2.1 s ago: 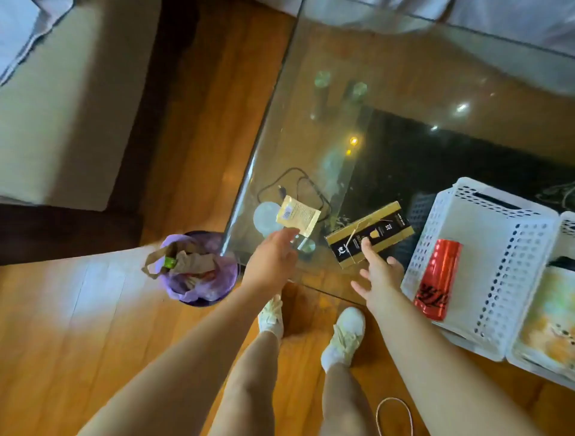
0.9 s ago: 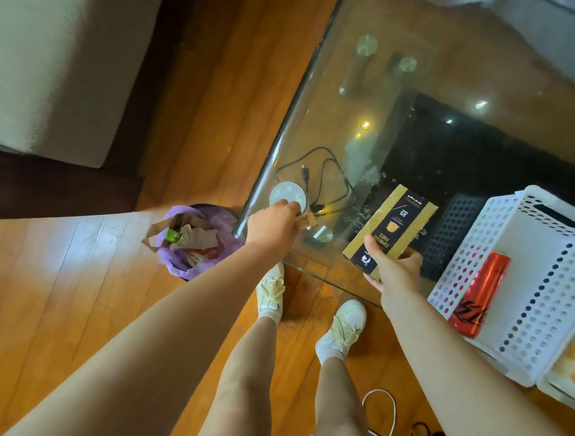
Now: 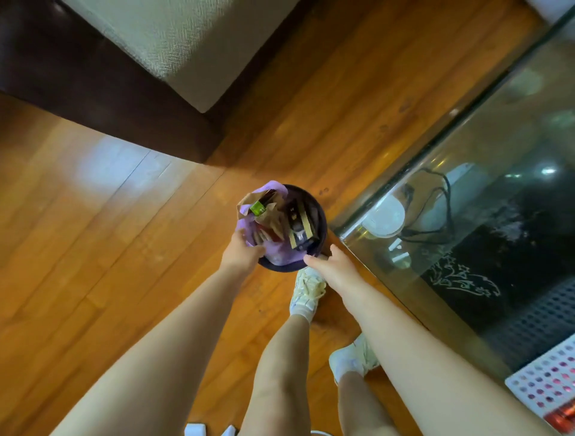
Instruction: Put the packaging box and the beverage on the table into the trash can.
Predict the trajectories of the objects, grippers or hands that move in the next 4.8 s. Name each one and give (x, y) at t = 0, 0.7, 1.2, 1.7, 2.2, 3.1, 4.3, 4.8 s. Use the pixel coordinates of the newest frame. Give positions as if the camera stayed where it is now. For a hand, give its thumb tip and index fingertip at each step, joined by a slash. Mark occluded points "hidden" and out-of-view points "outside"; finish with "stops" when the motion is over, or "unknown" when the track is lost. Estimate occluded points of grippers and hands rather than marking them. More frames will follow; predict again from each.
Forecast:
red soda can: (562, 417) (562, 417) (562, 417) outside outside (370, 345) (267, 235) (267, 235)
printed cup with black lid: outside outside outside outside outside outside (295, 225) (295, 225)
left hand: (263, 246)/(244, 229) (436, 317)/(440, 303) outside outside outside (400, 356)/(354, 317) (249, 243)/(265, 256) (227, 324)/(240, 326)
right hand: (303, 256)/(328, 242) (523, 366)/(528, 353) outside outside outside (569, 418)/outside (304, 260)/(303, 240) (330, 313)/(328, 300)

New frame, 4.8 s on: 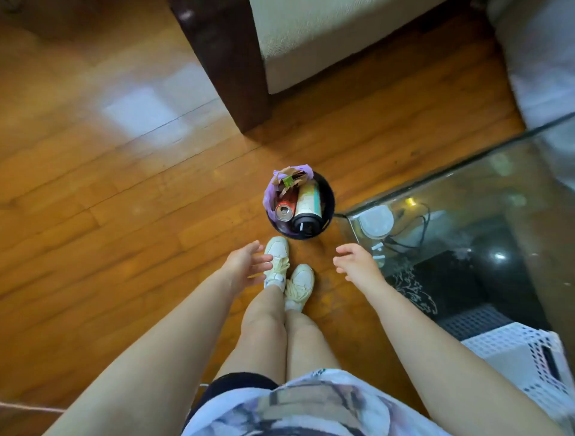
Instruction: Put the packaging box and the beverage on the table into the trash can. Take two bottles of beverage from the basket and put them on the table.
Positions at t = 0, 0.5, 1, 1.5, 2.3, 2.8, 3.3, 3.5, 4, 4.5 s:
left hand: (258, 244)/(265, 250) (165, 368)/(178, 368) outside outside outside unknown
right hand: (334, 258)/(333, 251) (327, 353)/(324, 352) (115, 314)/(119, 313) outside outside outside outside outside outside outside

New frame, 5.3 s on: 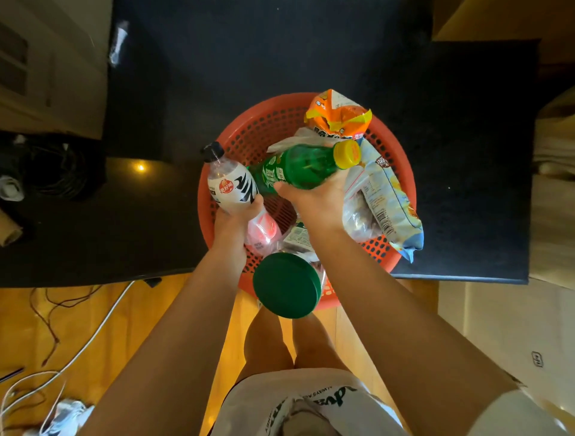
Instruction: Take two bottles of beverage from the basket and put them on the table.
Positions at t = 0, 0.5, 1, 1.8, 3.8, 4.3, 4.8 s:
white and pink bottle with black cap: (238, 196) (232, 190) (240, 215) hidden outside outside outside
green bottle with yellow cap: (301, 167) (321, 159) outside outside outside outside outside
left hand: (262, 199)/(244, 194) (258, 193)/(233, 172) (232, 151)/(288, 194) unknown
right hand: (275, 184)/(314, 159) (283, 183)/(312, 157) outside/(565, 170) unknown

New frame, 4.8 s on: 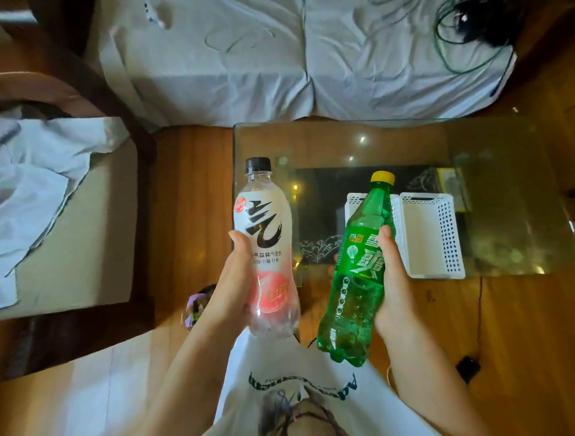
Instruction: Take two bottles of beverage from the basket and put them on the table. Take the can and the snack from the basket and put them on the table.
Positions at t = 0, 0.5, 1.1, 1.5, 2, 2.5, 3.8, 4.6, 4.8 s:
white and pink bottle with black cap: (266, 250) (274, 154) (268, 180) (270, 186) (272, 187) (272, 187) hidden hidden hidden
green bottle with yellow cap: (358, 270) (335, 159) (317, 184) (320, 185) (319, 187) (319, 187) hidden hidden hidden
left hand: (247, 236)/(283, 242) (293, 167)/(272, 153) (284, 189)/(266, 180) (286, 196)/(270, 178) (271, 216)/(251, 211) (239, 338)/(236, 333) outside unknown
right hand: (376, 231)/(345, 238) (318, 166)/(333, 153) (307, 196)/(318, 175) (309, 197)/(322, 177) (334, 218)/(339, 212) (290, 260)/(285, 259) unknown

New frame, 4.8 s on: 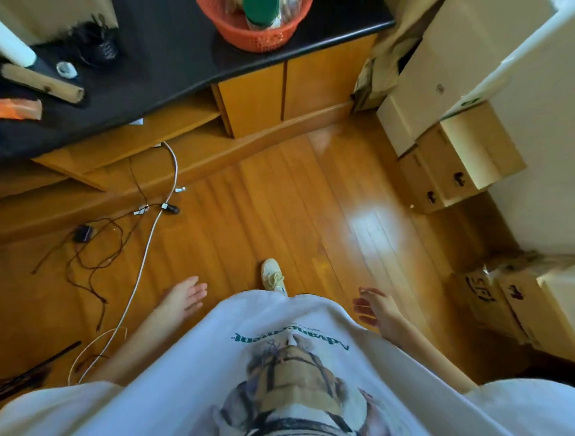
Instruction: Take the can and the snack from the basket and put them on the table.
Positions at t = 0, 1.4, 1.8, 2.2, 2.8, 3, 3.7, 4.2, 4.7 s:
clear jar with green lid: (261, 9) (261, 9) (264, 8) outside outside outside (380, 182) outside outside
light blue snack pack: hidden outside outside outside outside outside (345, 307) outside outside
left hand: (195, 284)/(202, 282) (213, 36)/(212, 30) (259, 25)/outside (263, 13)/outside outside outside (353, 191)/(412, 166) outside outside
right hand: (360, 293)/(357, 291) outside outside outside outside outside (332, 280)/(362, 318) outside outside

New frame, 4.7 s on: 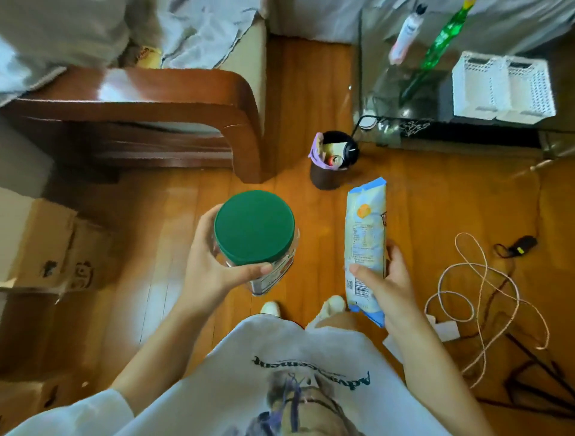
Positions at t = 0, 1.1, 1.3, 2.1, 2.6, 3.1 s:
clear jar with green lid: (257, 236) (488, 24) outside (434, 48) (424, 58) (423, 59)
light blue snack pack: (366, 250) (536, 84) (540, 39) (455, 76) (440, 85) (442, 82)
left hand: (276, 270)/(240, 206) (511, 32)/(464, 16) (511, 5)/outside (443, 59)/(423, 40) (431, 68)/(413, 50) (430, 71)/(403, 51)
right hand: (347, 265)/(369, 235) (524, 90)/(534, 81) (524, 47)/(541, 35) (452, 75)/(457, 75) (438, 89)/(442, 84) (443, 83)/(448, 78)

